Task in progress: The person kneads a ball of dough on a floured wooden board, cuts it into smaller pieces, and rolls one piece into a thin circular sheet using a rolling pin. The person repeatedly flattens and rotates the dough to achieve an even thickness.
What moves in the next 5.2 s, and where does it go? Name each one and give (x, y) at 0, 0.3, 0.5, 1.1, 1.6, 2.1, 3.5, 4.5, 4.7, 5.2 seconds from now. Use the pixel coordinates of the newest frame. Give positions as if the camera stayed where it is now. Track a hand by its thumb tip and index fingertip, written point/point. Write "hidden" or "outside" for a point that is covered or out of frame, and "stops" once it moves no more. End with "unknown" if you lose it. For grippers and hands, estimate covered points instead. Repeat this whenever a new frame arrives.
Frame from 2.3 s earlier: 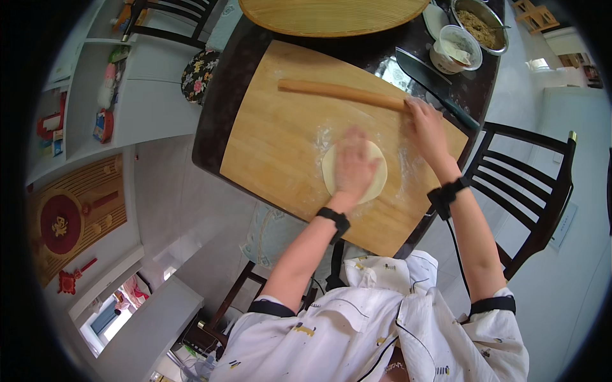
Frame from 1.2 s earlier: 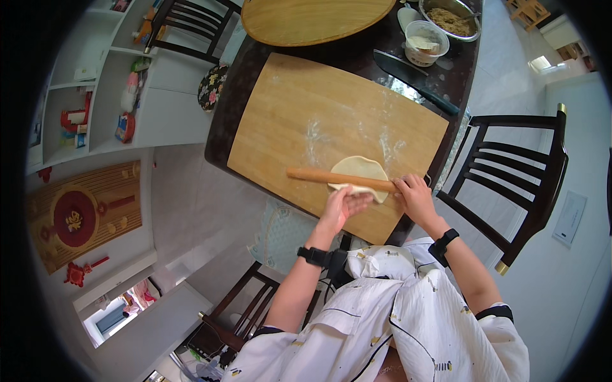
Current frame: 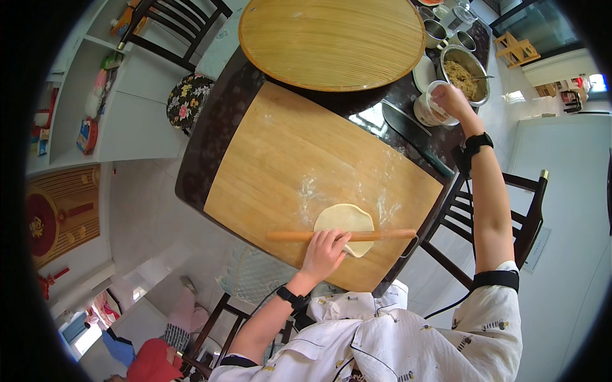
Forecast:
wooden rolling pin: (341, 236) (341, 238) (343, 238) (336, 251) (332, 229) (387, 184) (345, 220) (379, 162) (366, 161) (334, 212)
flat round dough sheet: (344, 229) (344, 229) (344, 229) (344, 229) (345, 230) (339, 225) (350, 215) (363, 196) (361, 194) (335, 210)
left hand: (342, 252)/(349, 235) (339, 253)/(348, 237) (341, 254)/(350, 238) (336, 257)/(340, 250) (352, 231)/(348, 210) (350, 248)/(350, 222) (313, 191)/(310, 166) (367, 118)/(369, 107) (350, 161)/(343, 149) (317, 224)/(314, 224)
right hand: (432, 96)/(432, 94) (442, 98)/(437, 93) (450, 106)/(445, 99) (379, 223)/(373, 216) (383, 247)/(383, 235) (411, 240)/(418, 230) (381, 227)/(403, 212) (429, 158)/(453, 159) (415, 180)/(431, 172) (381, 240)/(384, 231)

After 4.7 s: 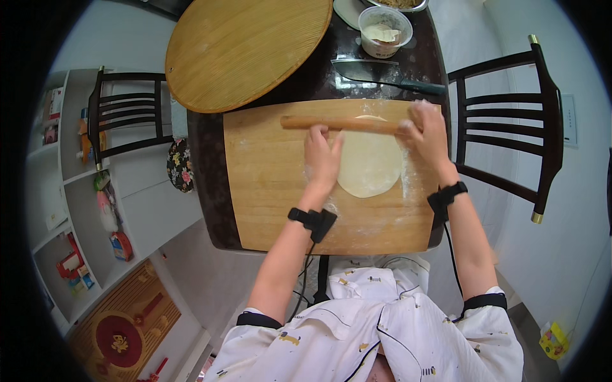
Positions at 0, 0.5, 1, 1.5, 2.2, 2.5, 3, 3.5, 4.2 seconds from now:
wooden rolling pin: (356, 124) (353, 188) (361, 206) (342, 168) (334, 167) (334, 174) (354, 193) (359, 217) (340, 176)
flat round dough sheet: (368, 158) (354, 185) (354, 200) (345, 183) (345, 176) (343, 173) (348, 182) (349, 194) (340, 176)
left hand: (341, 134)/(328, 126) (346, 206)/(344, 207) (326, 214)/(299, 204) (295, 173)/(269, 161) (318, 201)/(305, 198) (344, 196)/(344, 198) (355, 201)/(353, 181) (354, 226)/(353, 213) (333, 163)/(312, 145)
right hand: (413, 115)/(423, 100) (412, 191)/(410, 181) (391, 193)/(395, 166) (379, 141)/(388, 113) (384, 172)/(381, 153) (388, 193)/(384, 180) (384, 201)/(374, 179) (369, 225)/(359, 212) (339, 154)/(344, 125)

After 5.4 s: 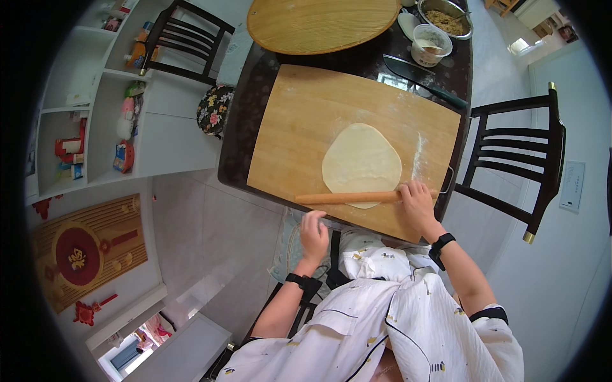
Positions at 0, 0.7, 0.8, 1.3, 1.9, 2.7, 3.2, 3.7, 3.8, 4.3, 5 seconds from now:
wooden rolling pin: (365, 197) (376, 156) (382, 153) (371, 159) (372, 186) (367, 153) (366, 138) (368, 182) (368, 187) (382, 148) (366, 147)
flat round dough sheet: (361, 165) (390, 160) (387, 159) (369, 149) (368, 158) (366, 146) (365, 135) (366, 155) (366, 155) (374, 156) (367, 135)
left hand: (325, 222)/(323, 210) (398, 160)/(396, 152) (391, 151)/(387, 128) (347, 168)/(334, 133) (366, 194)/(371, 181) (357, 142)/(345, 118) (339, 122)/(321, 101) (326, 206)/(322, 187) (315, 206)/(312, 194) (357, 157)/(354, 158) (330, 158)/(314, 123)
right hand: (402, 201)/(401, 189) (394, 195)/(406, 191) (403, 186)/(415, 184) (401, 166)/(406, 149) (383, 197)/(378, 182) (374, 140)/(386, 115) (387, 114)/(402, 92) (415, 190)/(417, 174) (417, 196)/(419, 185) (392, 196)/(400, 197) (401, 157)/(413, 147)

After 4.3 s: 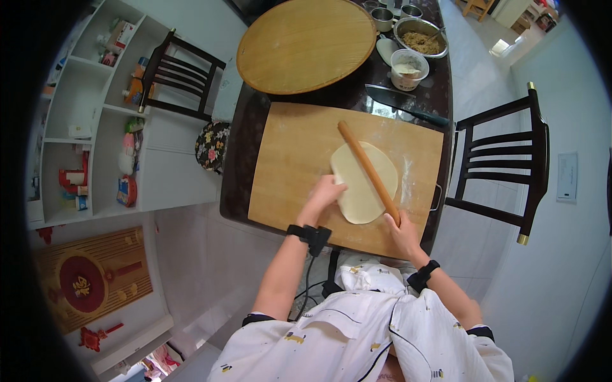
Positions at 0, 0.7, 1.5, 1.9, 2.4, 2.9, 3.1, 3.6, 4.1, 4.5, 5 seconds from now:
wooden rolling pin: (372, 174) (356, 174) (362, 218) (353, 189) (351, 182) (349, 155) (354, 189) (359, 228) (371, 178) (369, 168) (363, 200)
flat round dough sheet: (364, 182) (356, 163) (358, 188) (355, 180) (354, 179) (350, 157) (354, 177) (353, 189) (360, 190) (371, 173) (362, 186)
left hand: (348, 185)/(346, 186) (323, 188)/(306, 156) (357, 226)/(361, 214) (349, 185)/(343, 167) (339, 174)/(327, 154) (319, 141)/(298, 125) (326, 197)/(308, 177) (280, 201)/(278, 202) (348, 194)/(344, 194) (350, 161)/(341, 133) (336, 212)/(326, 184)
right hand: (385, 218)/(394, 218) (390, 180)/(400, 170) (373, 225)/(366, 210) (357, 183)/(355, 161) (360, 164)/(372, 139) (367, 131)/(383, 109) (387, 191)/(395, 166) (409, 227)/(408, 218) (379, 228)/(390, 219) (404, 194)/(418, 189) (396, 204)/(401, 186)

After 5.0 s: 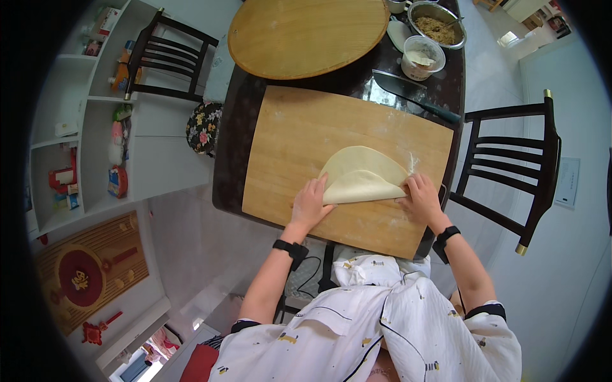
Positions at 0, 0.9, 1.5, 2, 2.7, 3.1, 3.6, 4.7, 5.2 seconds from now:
wooden rolling pin: (364, 194) (366, 224) (360, 163) (356, 186) (361, 222) (369, 197) (372, 177) (362, 207) (366, 230)
flat round dough sheet: (363, 179) (364, 188) (361, 164) (355, 179) (357, 188) (357, 188) (387, 187) (362, 172) (366, 190)
left hand: (335, 205)/(326, 175) (360, 230)/(362, 220) (350, 139)/(335, 119) (328, 173)/(314, 153) (296, 233)/(297, 231) (294, 201)/(288, 199) (396, 183)/(391, 175) (359, 213)/(361, 195) (359, 234)/(366, 220)
right hand: (398, 201)/(405, 182) (377, 230)/(368, 217) (356, 142)/(370, 117) (377, 168)/(391, 143) (417, 221)/(412, 210) (401, 236)/(409, 230) (392, 230)/(396, 219) (371, 212)/(364, 190) (380, 233)/(373, 215)

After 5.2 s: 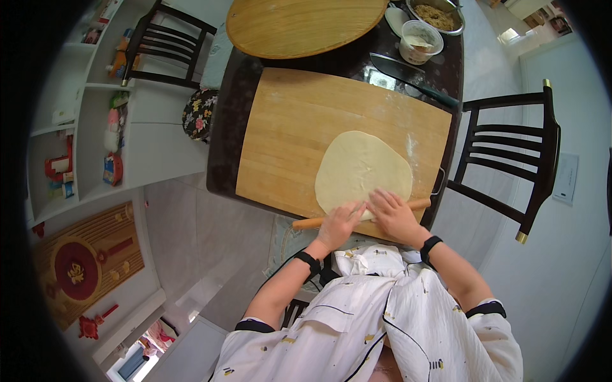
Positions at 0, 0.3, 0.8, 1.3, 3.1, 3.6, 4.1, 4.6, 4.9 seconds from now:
wooden rolling pin: (362, 214) (359, 183) (351, 158) (355, 175) (376, 152) (370, 150) (372, 157) (378, 108) (369, 182)
flat round dough sheet: (363, 174) (356, 167) (354, 156) (357, 163) (355, 168) (352, 167) (377, 163) (379, 96) (367, 161)
left hand: (355, 218)/(363, 204) (332, 168)/(323, 145) (352, 147)/(343, 125) (332, 175)/(325, 150) (332, 126)/(319, 126) (318, 171)/(311, 172) (382, 133)/(371, 123) (343, 117)/(324, 84) (340, 192)/(332, 161)
right hand: (377, 217)/(370, 199) (380, 168)/(385, 144) (360, 145)/(373, 118) (384, 163)/(399, 137) (382, 206)/(382, 201) (373, 209)/(377, 202) (405, 205)/(406, 187) (427, 128)/(437, 117) (409, 189)/(418, 172)

